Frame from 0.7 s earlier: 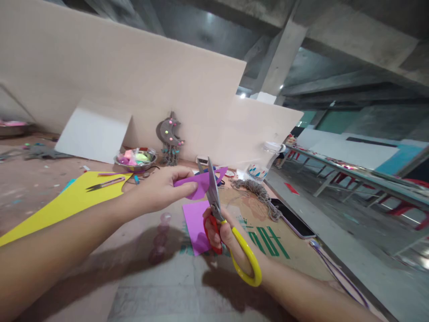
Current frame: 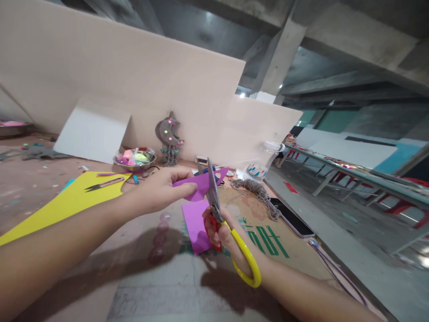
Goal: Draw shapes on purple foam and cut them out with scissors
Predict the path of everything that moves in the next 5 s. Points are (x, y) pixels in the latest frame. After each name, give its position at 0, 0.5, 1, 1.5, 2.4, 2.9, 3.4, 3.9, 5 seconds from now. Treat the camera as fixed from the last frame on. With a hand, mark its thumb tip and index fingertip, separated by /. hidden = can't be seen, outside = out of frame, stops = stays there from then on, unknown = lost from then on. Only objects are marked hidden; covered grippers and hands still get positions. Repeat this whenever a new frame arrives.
purple foam scrap with cut-out holes: (201, 183) (201, 182) (200, 182) (205, 178) (206, 181) (205, 178) stops
left hand: (196, 188)/(193, 195) (196, 185)/(191, 192) (196, 181)/(189, 191) (207, 189)/(201, 195) (204, 187)/(202, 188) (203, 181)/(203, 183) (200, 177)/(195, 186) (198, 178)/(192, 187) (200, 179)/(192, 190)

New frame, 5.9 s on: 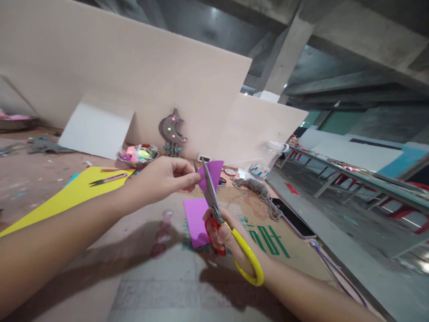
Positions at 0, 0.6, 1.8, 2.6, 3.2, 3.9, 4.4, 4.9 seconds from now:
left hand: (202, 176)/(192, 188) (201, 175)/(187, 188) (207, 187)/(201, 197) (206, 182)/(201, 193) (205, 178)/(198, 191) (207, 183)/(202, 197) (205, 181)/(197, 195) (205, 180)/(197, 193)

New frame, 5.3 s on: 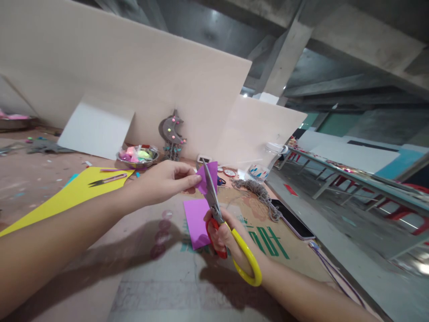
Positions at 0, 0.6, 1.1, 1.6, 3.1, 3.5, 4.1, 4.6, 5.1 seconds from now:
purple foam scrap with cut-out holes: (210, 177) (210, 176) (212, 176) (213, 175) (216, 185) stops
left hand: (203, 178)/(195, 190) (202, 177)/(191, 189) (206, 178)/(197, 188) (208, 186)/(203, 189) (203, 186)/(195, 191) (202, 184)/(196, 191) (205, 187)/(198, 192) stops

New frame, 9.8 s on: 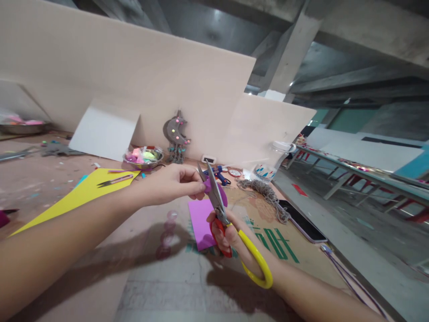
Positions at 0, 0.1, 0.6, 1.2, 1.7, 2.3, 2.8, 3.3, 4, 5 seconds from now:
scissors with yellow and red handles: (223, 219) (223, 219) (222, 219) (222, 219) (222, 219) (223, 219) (223, 219) (224, 213) stops
purple foam scrap with cut-out holes: (221, 193) (221, 193) (215, 191) (215, 191) (216, 191) (219, 193) (221, 193) (207, 240) (207, 240) (213, 244)
small purple foam cut-out shape: hidden hidden hidden hidden hidden (206, 187) (207, 187) (198, 182) (171, 193) (173, 193)
left hand: (207, 188)/(200, 194) (207, 188)/(200, 194) (207, 184)/(199, 193) (207, 183)/(198, 192) (208, 184)/(197, 193) (208, 184)/(198, 194) (208, 184)/(199, 194) (200, 179)/(189, 190) (169, 189)/(160, 190) (201, 242)/(198, 237)
right hand: (228, 228)/(209, 223) (227, 228)/(210, 223) (225, 228)/(210, 224) (223, 227)/(210, 224) (224, 226)/(210, 223) (224, 225)/(210, 224) (223, 226)/(210, 225) (227, 210)/(214, 219) (216, 211)/(223, 206) (214, 212)/(221, 203)

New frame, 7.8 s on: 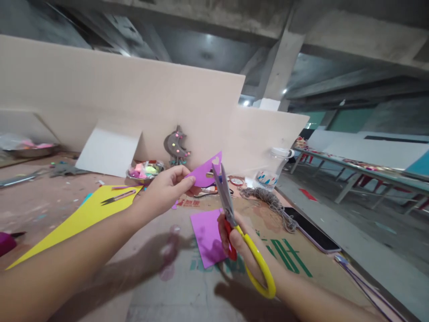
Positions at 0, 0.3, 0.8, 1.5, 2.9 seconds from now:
scissors with yellow and red handles: (231, 222) (227, 228) stops
purple foam scrap with cut-out holes: (206, 172) (201, 162) (218, 180) stops
left hand: (199, 177)/(192, 185) (195, 168)/(188, 177) (205, 188)/(197, 197) (207, 189)/(199, 199) (208, 191)/(202, 198)
right hand: (231, 231)/(220, 224) (224, 237)/(215, 231) (224, 245)/(213, 236) (225, 243)/(213, 236) (226, 241)/(214, 236)

